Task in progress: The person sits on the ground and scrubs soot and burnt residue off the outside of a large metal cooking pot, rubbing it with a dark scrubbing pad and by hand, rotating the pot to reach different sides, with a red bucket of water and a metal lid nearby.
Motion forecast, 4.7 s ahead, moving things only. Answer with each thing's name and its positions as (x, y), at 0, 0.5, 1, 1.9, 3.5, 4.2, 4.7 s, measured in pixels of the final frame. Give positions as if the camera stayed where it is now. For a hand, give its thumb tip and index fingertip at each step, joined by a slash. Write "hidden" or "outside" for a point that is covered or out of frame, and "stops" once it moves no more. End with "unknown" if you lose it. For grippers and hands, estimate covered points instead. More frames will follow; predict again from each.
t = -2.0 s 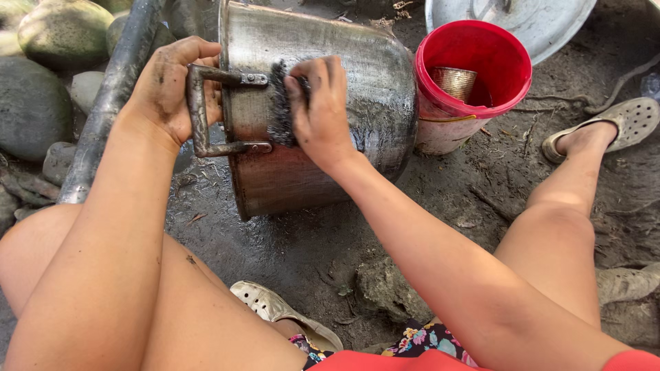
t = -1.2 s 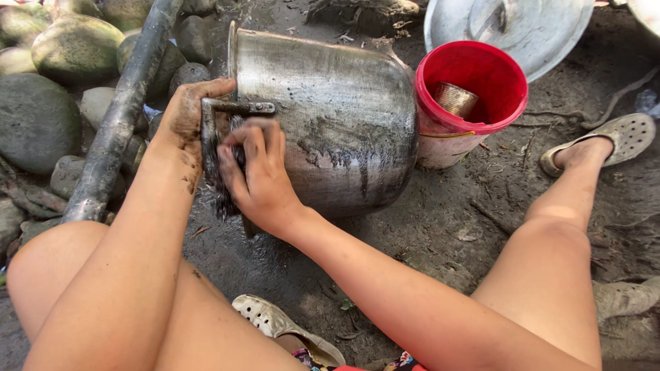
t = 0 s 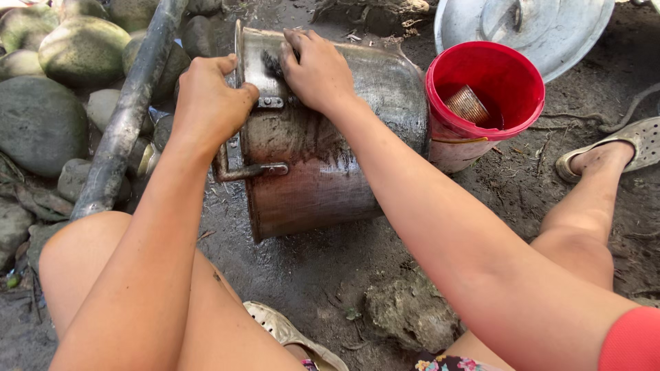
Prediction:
large metal cooking pot: (330, 134) (326, 129) (332, 125) (326, 130) (332, 127) (333, 122) (325, 120)
dark scrubbing pad: (280, 64) (383, 79) (294, 102) (358, 107) hidden (391, 67) (395, 136)
left hand: (259, 87)/(233, 55) (254, 82)/(235, 54) (250, 89)/(231, 60) (245, 83)/(228, 56) (250, 58)/(233, 64) stops
right hand: (286, 47)/(290, 30) (393, 53)/(393, 46) (286, 110)/(298, 78) (362, 96)/(372, 69) unknown

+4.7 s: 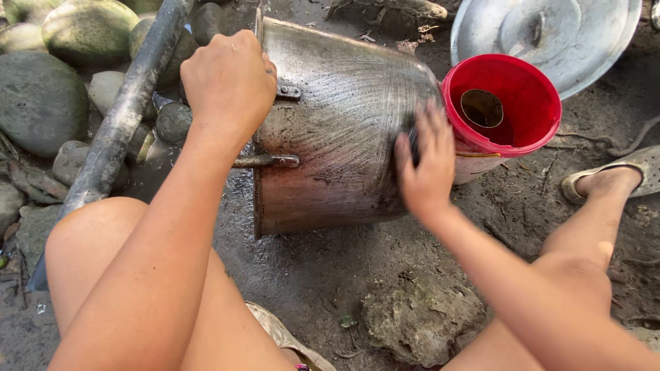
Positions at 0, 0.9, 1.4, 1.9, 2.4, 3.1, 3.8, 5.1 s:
dark scrubbing pad: (412, 146) (371, 109) (368, 79) (366, 81) (369, 82) (304, 105) (415, 107) (295, 112)
left hand: (266, 58)/(250, 65) (264, 61)/(252, 66) (276, 79)/(255, 62) (278, 82)/(256, 64) (276, 80)/(255, 66) (274, 78)/(258, 61) (273, 74)/(257, 63) (276, 72)/(260, 55)
right hand: (400, 136)/(419, 104) (369, 101)/(377, 74) (361, 66)/(365, 52) (363, 67)/(368, 51) (365, 70)/(367, 55) (309, 98)/(310, 67) (430, 89)/(437, 76) (309, 101)/(321, 72)

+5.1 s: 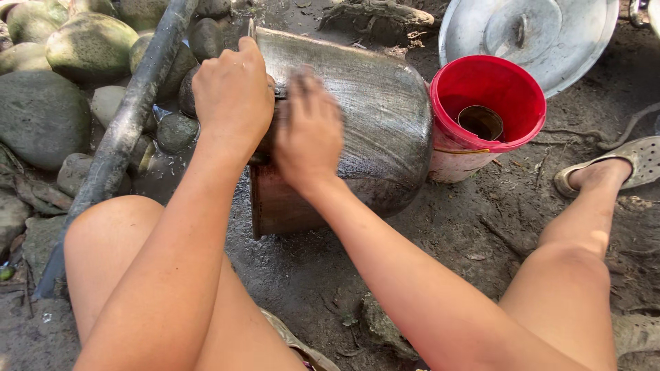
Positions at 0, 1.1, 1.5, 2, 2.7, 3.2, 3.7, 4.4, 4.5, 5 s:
large metal cooking pot: (338, 132) (342, 130) (338, 128) (342, 135) (333, 136) (337, 126) (334, 110) (341, 124) (338, 123) (334, 121)
dark scrubbing pad: (283, 115) (281, 70) (420, 101) (287, 84) (339, 128) (388, 92) (395, 77) (412, 118) (422, 134) (317, 124)
left hand: (262, 78)/(245, 62) (261, 75)/(244, 61) (259, 72)/(242, 62) (256, 74)/(240, 60) (255, 68)/(247, 70) (252, 75)/(213, 50) (268, 85)/(270, 114) (296, 91)/(282, 93) (294, 87)/(277, 85) (287, 82)/(263, 69)
right hand: (295, 105)/(306, 76) (277, 60)/(287, 33) (423, 73)/(433, 66) (297, 76)/(310, 53) (348, 113)/(368, 86) (386, 74)/(403, 54) (398, 62)/(421, 49) (419, 102)/(435, 86) (441, 110)/(456, 103) (323, 135)/(332, 95)

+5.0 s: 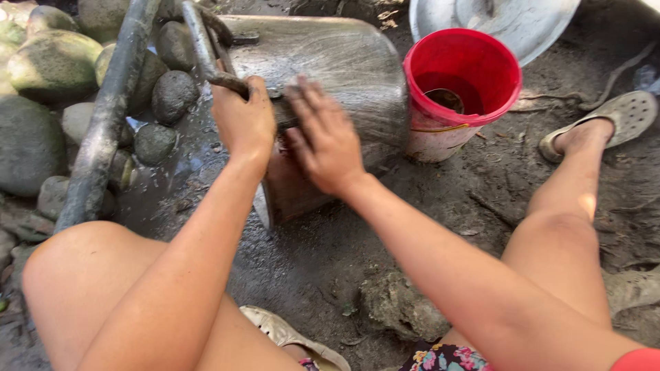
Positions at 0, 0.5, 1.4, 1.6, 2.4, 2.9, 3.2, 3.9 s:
dark scrubbing pad: (289, 115) (378, 96) (352, 105) (354, 105) (360, 104) (333, 84) (380, 70) (376, 115)
left hand: (254, 76)/(229, 66) (259, 76)/(257, 92) (254, 73)/(227, 58) (258, 73)/(227, 57) (261, 81)/(260, 97) (272, 116)/(269, 121) (273, 113)/(272, 125) (268, 111)/(271, 126)
right hand: (296, 126)/(300, 84) (386, 74)/(416, 68) (350, 96)/(384, 75) (284, 117)/(299, 77) (372, 86)/(398, 73) (335, 73)/(339, 47) (378, 63)/(393, 47) (374, 109)/(376, 85)

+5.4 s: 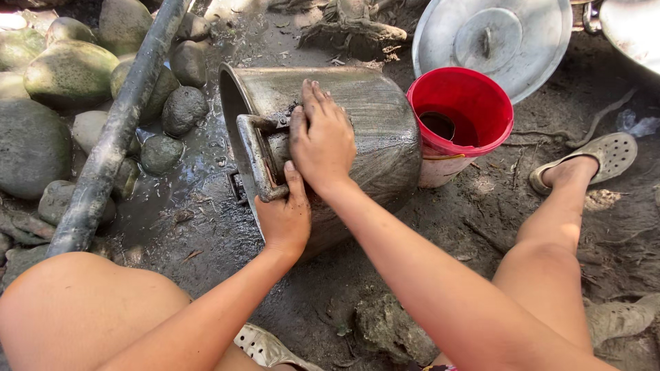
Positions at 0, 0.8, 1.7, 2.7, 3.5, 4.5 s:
large metal cooking pot: (320, 155) (324, 151) (328, 154) (331, 145) (329, 142) (338, 140)
dark scrubbing pad: (298, 113) (362, 121) (328, 132) (338, 140) (283, 89) (382, 121)
left hand: (296, 164)/(300, 171) (298, 177)/(289, 170) (298, 165)/(302, 179) (295, 157)/(292, 163) (300, 156)/(305, 175) (294, 109)/(288, 126)
right hand: (300, 112)/(308, 82) (368, 109)/(381, 90) (337, 130)/(347, 101) (344, 138)/(339, 111) (289, 81)/(286, 63) (383, 115)/(385, 90)

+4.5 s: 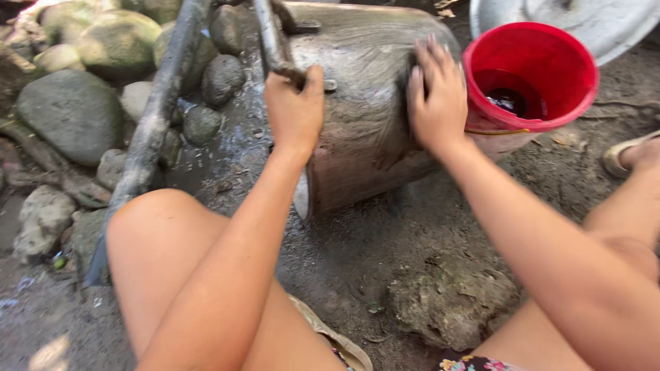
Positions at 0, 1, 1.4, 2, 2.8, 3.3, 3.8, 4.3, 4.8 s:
dark scrubbing pad: (415, 82) (338, 45) (336, 103) (432, 31) (391, 52) (330, 117) (414, 146) (430, 115) (446, 86)
left hand: (315, 68)/(309, 87) (306, 69)/(301, 83) (305, 62)/(300, 73) (309, 72)/(302, 84) (308, 76)/(308, 102) (304, 61)/(306, 70) (303, 52)/(301, 83) (304, 64)/(297, 77) (307, 73)/(301, 91)
right hand: (415, 76)/(419, 47) (342, 38)/(341, 9) (329, 102)/(339, 67) (432, 24)/(436, 12) (395, 43)/(401, 17) (340, 105)/(366, 71) (426, 130)/(451, 107) (328, 128)/(329, 87) (461, 58)/(473, 50)

